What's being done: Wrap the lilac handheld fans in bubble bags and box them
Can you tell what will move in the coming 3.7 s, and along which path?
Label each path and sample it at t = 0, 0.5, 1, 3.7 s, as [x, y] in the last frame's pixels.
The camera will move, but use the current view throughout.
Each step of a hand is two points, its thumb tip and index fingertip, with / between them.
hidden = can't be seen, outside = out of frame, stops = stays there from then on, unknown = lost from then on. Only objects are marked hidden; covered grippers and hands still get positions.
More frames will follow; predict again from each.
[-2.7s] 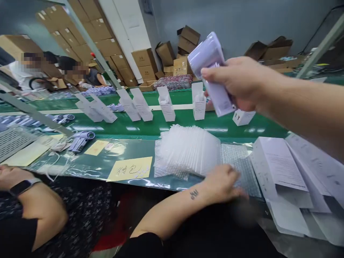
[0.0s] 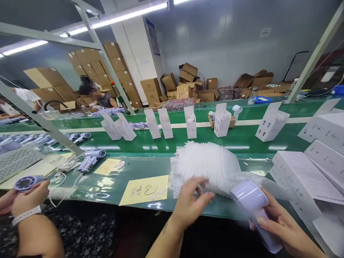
lilac handheld fan: [256, 213] [268, 225] [289, 225] hidden
clear bubble bag: [258, 188] [261, 187] [256, 177] hidden
left hand: [217, 200]/[213, 189] [254, 182]/[258, 179] [247, 193]/[254, 191] unknown
right hand: [258, 211]/[252, 185] [276, 211]/[258, 189] [294, 207]/[279, 189] unknown

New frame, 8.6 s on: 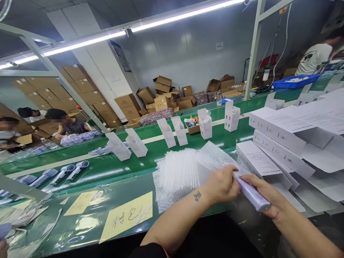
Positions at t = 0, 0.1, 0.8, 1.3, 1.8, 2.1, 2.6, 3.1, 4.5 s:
lilac handheld fan: [249, 190] [244, 177] [192, 157] [207, 162] [164, 120] [170, 122] hidden hidden hidden
clear bubble bag: [218, 163] [228, 166] [193, 159] [208, 162] [165, 120] [170, 120] [176, 120] hidden hidden
stack of bubble bags: [177, 176] [177, 176] [177, 176] [177, 176] [177, 176] [177, 176] [177, 176] [177, 176] [185, 176]
left hand: [235, 179]/[236, 167] [227, 160]/[227, 152] [202, 158]/[200, 136] [201, 172]/[202, 160] [160, 120]/[160, 117] [165, 123]/[167, 120] [176, 124]/[177, 121] [171, 137]/[171, 139] [203, 212]/[197, 178]
right hand: [237, 177]/[241, 174] [237, 172]/[237, 169] [194, 109]/[197, 111] [212, 134]/[213, 137] [181, 128]/[177, 125] [179, 128]/[175, 128] [180, 127]/[178, 127] [181, 123]/[183, 124] [205, 187]/[207, 177]

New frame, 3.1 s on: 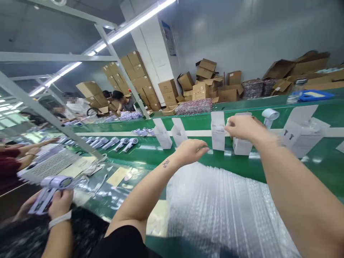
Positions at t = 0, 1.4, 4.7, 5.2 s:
stack of bubble bags: [220, 208] [214, 204] [207, 212] [207, 212]
left hand: [208, 149]/[207, 149] outside/[242, 235] unknown
right hand: [227, 129]/[230, 131] [248, 247]/[253, 224] [274, 210]/[281, 221] unknown

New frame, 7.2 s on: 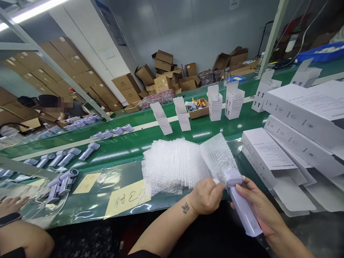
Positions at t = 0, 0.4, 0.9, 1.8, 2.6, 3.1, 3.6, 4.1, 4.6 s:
lilac handheld fan: [241, 200] [241, 192] [228, 143] [185, 101] hidden hidden hidden hidden hidden
lilac handheld fan: hidden hidden hidden [129, 175] [129, 175] [129, 175] [132, 173] [228, 155] [236, 206]
clear bubble bag: [219, 158] [223, 152] [223, 144] [182, 100] [192, 97] hidden hidden hidden hidden
clear bubble bag: hidden hidden hidden hidden hidden hidden hidden [199, 170] [210, 160]
small white product box: [182, 114] [182, 114] [182, 114] [194, 120] [197, 121] [198, 110] [200, 110] stops
left hand: [217, 185]/[221, 180] [227, 187]/[226, 187] [218, 136]/[216, 137] [167, 91]/[166, 95] [194, 97]/[193, 96] [188, 109]/[187, 108] [128, 178]/[119, 182] [204, 183]/[202, 177] [211, 176]/[211, 178]
right hand: [237, 185]/[237, 176] [234, 179]/[238, 175] [227, 143]/[231, 142] [191, 113]/[192, 102] [193, 113]/[196, 104] unknown

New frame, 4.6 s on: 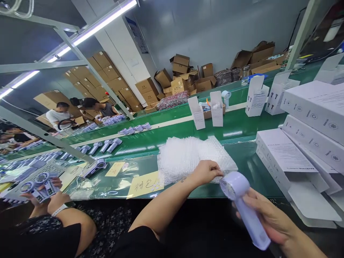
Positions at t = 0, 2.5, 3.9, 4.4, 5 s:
lilac handheld fan: [245, 206] [236, 148] [198, 110] [205, 106] hidden
clear bubble bag: [219, 158] [234, 147] [194, 105] [202, 100] [212, 100]
small white product box: [197, 113] [197, 113] [219, 111] [207, 123] [210, 124]
left hand: [219, 173]/[219, 175] [226, 150]/[224, 151] [185, 101]/[185, 101] [198, 96]/[195, 95] [215, 101]/[211, 100]
right hand: [243, 195]/[237, 185] [233, 143]/[238, 147] [216, 110]/[217, 101] [207, 119]/[208, 108] [209, 118]/[212, 105]

